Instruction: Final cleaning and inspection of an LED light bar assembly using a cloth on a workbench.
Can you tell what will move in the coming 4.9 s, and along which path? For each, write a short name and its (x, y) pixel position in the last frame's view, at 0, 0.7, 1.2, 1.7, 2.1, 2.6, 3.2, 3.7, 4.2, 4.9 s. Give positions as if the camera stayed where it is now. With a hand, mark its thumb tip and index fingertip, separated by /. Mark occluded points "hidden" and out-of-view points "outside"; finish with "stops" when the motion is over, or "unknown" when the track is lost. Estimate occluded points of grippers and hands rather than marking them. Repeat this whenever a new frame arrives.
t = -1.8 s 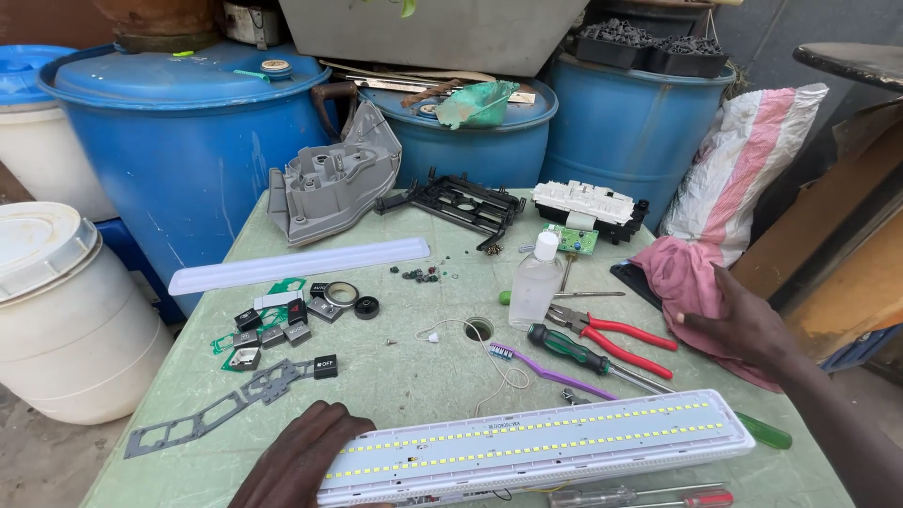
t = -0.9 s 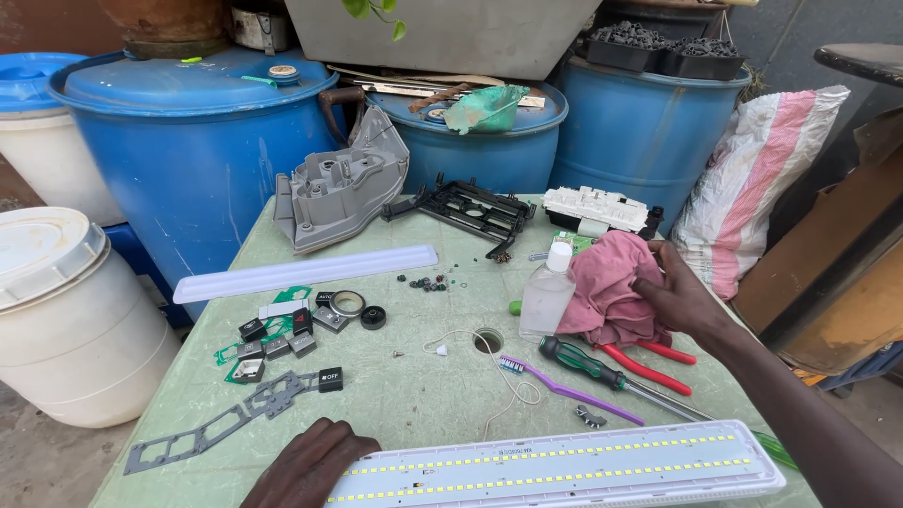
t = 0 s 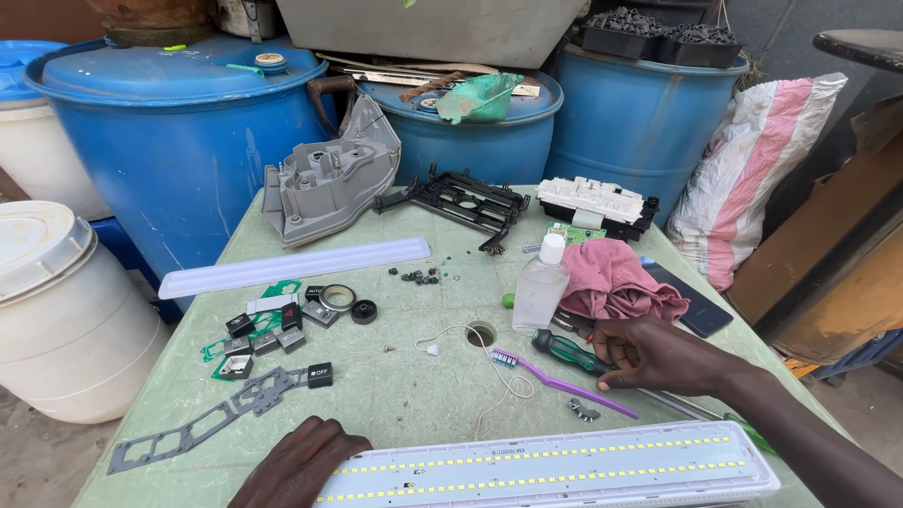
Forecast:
green and black handled screwdriver: (595, 365) (648, 281) (646, 319) stops
white LED light bar panel: (547, 470) (544, 470) (541, 474) (517, 462) (519, 438) (528, 455) (531, 468) (524, 467) (528, 466) (517, 448)
left hand: (377, 506)/(374, 457) (374, 499)/(370, 460) outside/(372, 460) outside/(359, 456) outside/(346, 453) outside/(338, 461) outside/(337, 462) outside/(332, 464) outside/(338, 455) outside/(328, 462)
right hand: (595, 390)/(604, 368) (651, 297)/(647, 279) (653, 309)/(647, 276) outside/(623, 455) outside (507, 507)/outside outside outside outside (563, 505)/(538, 463)

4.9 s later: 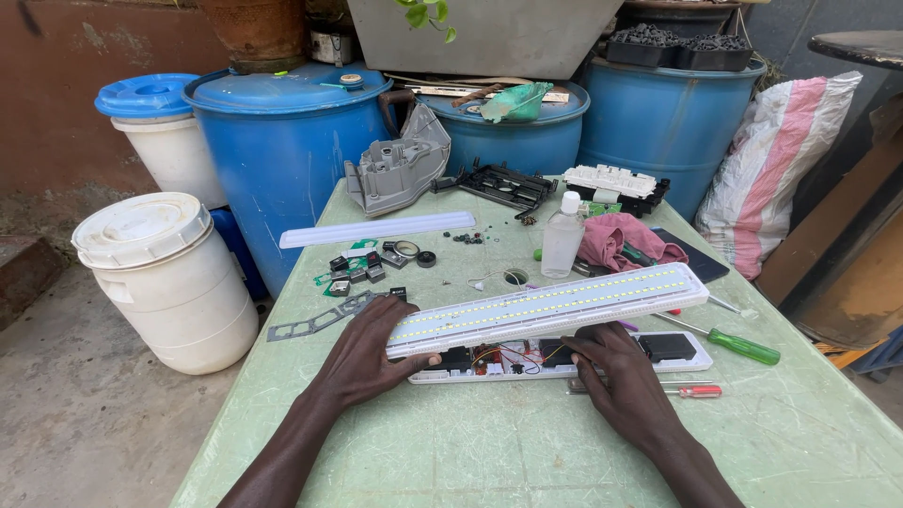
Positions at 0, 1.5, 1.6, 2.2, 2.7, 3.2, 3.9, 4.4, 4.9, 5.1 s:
white LED light bar panel: (545, 309) (534, 354) (535, 354) (531, 347) (543, 350) (548, 349) (553, 352) stops
white light bar base with batteries: (556, 360) (526, 378) (526, 378) (532, 375) (543, 375) (548, 374) (553, 375) stops
left hand: (439, 358)/(420, 319) (440, 374)/(427, 327) (435, 372)/(427, 326) (446, 381)/(432, 332) (455, 384)/(449, 325) (454, 381)/(453, 328) (457, 380)/(457, 337) (457, 379)/(471, 330) stops
right hand: (577, 360)/(560, 336) (613, 392)/(617, 326) (611, 390)/(613, 329) (608, 373)/(604, 318) (621, 372)/(612, 317) (635, 371)/(622, 318) (638, 372)/(621, 321) stops

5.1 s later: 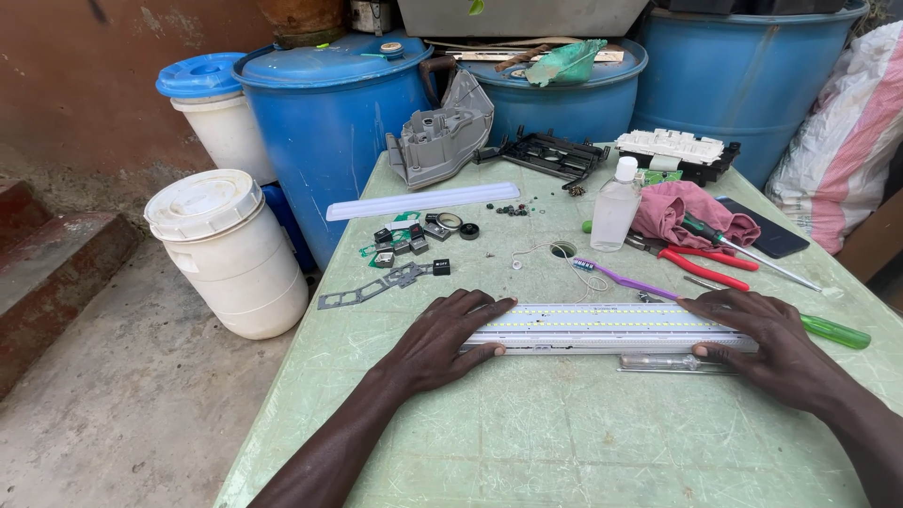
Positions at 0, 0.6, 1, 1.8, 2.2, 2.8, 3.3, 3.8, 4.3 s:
left hand: (502, 348)/(515, 301) (502, 348)/(513, 302) (501, 349)/(513, 302) (503, 345)/(516, 304) (502, 343)/(517, 300) (502, 343)/(515, 299) (498, 337)/(513, 293) (558, 340)/(572, 283) (610, 340)/(608, 301)
right hand: (699, 351)/(680, 301) (698, 350)/(680, 300) (694, 349)/(676, 298) (696, 347)/(676, 298) (745, 343)/(717, 293) (745, 344)/(714, 296) stops

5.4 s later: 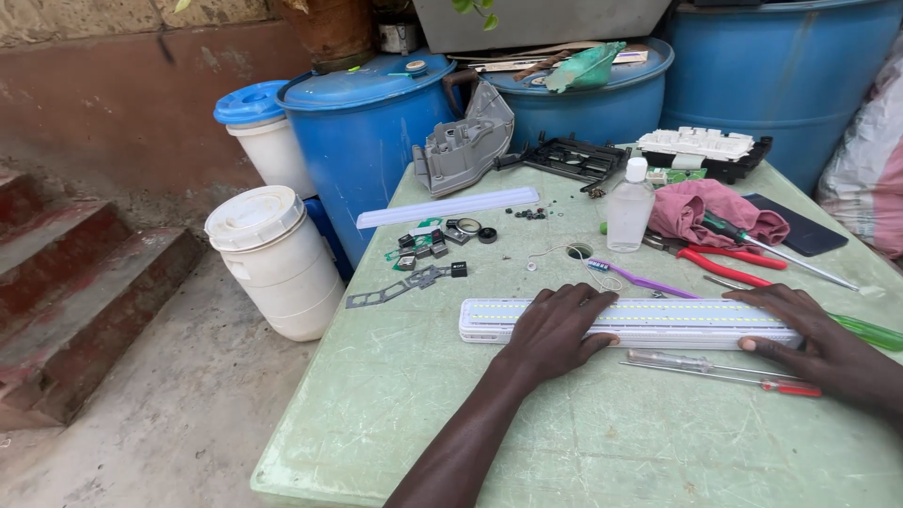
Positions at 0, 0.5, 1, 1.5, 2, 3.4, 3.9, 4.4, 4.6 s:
white light bar base with batteries: (642, 340) (638, 342) (640, 340) (637, 340) (630, 334) hidden hidden (625, 330) (625, 330)
grey U-shaped plastic handle: hidden hidden hidden hidden hidden (632, 182) (634, 141) (644, 188) (568, 281)
left hand: (616, 338)/(612, 296) (486, 340)/(489, 295) (481, 343)/(483, 292) (478, 333)/(484, 290) (481, 337)/(481, 281) unknown
right hand: (747, 343)/(723, 296) (750, 342)/(730, 297) (752, 341)/(734, 296) (747, 338)/(732, 293) (740, 335)/(725, 290) (642, 178)/(632, 171) (638, 147)/(633, 144) (637, 204)/(643, 176) (563, 256)/(567, 249)

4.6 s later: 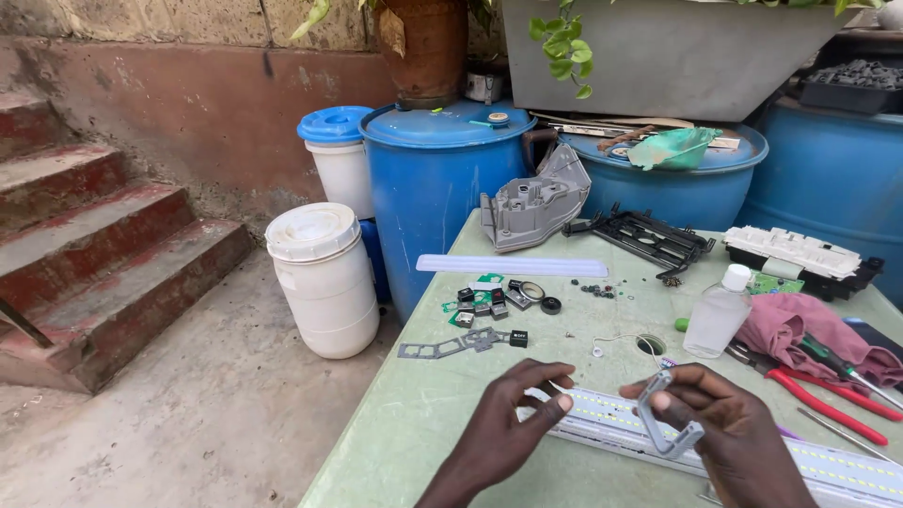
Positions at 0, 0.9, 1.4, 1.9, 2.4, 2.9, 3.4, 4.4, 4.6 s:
white light bar base with batteries: (684, 466) (684, 466) (684, 466) (684, 466) (684, 466) (720, 494) (723, 493) stops
grey U-shaped plastic handle: (652, 421) (535, 482) (470, 441) (496, 411) (500, 410) hidden hidden hidden hidden
left hand: (565, 392)/(575, 367) (548, 507)/(539, 446) (487, 470)/(480, 420) (503, 441)/(510, 391) (505, 436)/(519, 389) (538, 446)/(537, 369) (538, 444)/(534, 374) (532, 435)/(537, 389) (531, 433)/(538, 392)
right hand: (651, 394)/(655, 385) outside outside/(539, 475) outside/(534, 494) outside/(540, 496) (609, 459)/(616, 394) (606, 459)/(605, 410) stops

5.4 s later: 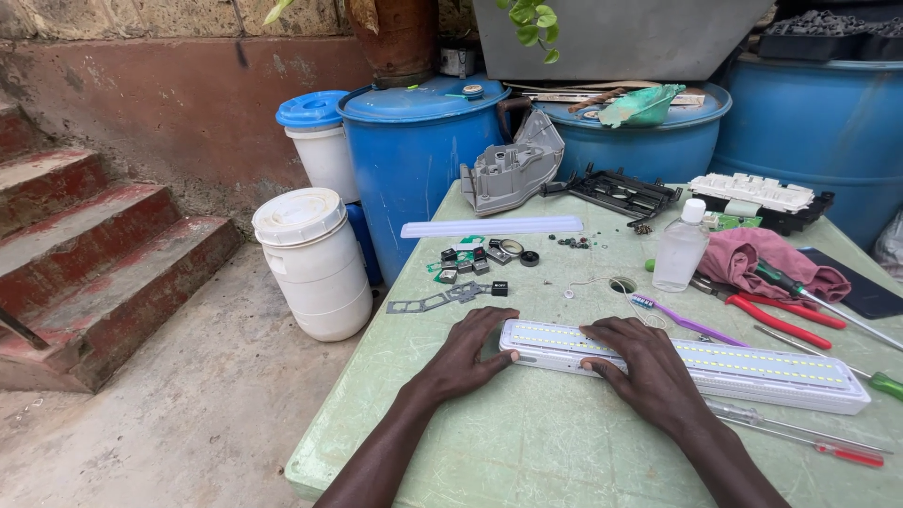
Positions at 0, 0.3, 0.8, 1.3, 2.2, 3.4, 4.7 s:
white LED light bar panel: (680, 358) (674, 356) (667, 352) (671, 351) (658, 339) (664, 349) (687, 349)
white light bar base with batteries: (703, 385) (700, 383) (663, 376) (671, 371) (658, 362) (663, 372) (684, 371)
left hand: (520, 355)/(522, 310) (593, 380)/(590, 325) (598, 375)/(592, 333) (599, 370)/(597, 327) (606, 362)/(603, 322) (623, 388)/(627, 308) (624, 370)/(646, 317)
right hand: (586, 360)/(580, 326) (586, 362)/(583, 333) (694, 317)/(685, 286) (874, 356)/(878, 325) outside/(865, 353) (877, 348)/(833, 355) (863, 344)/(846, 365)

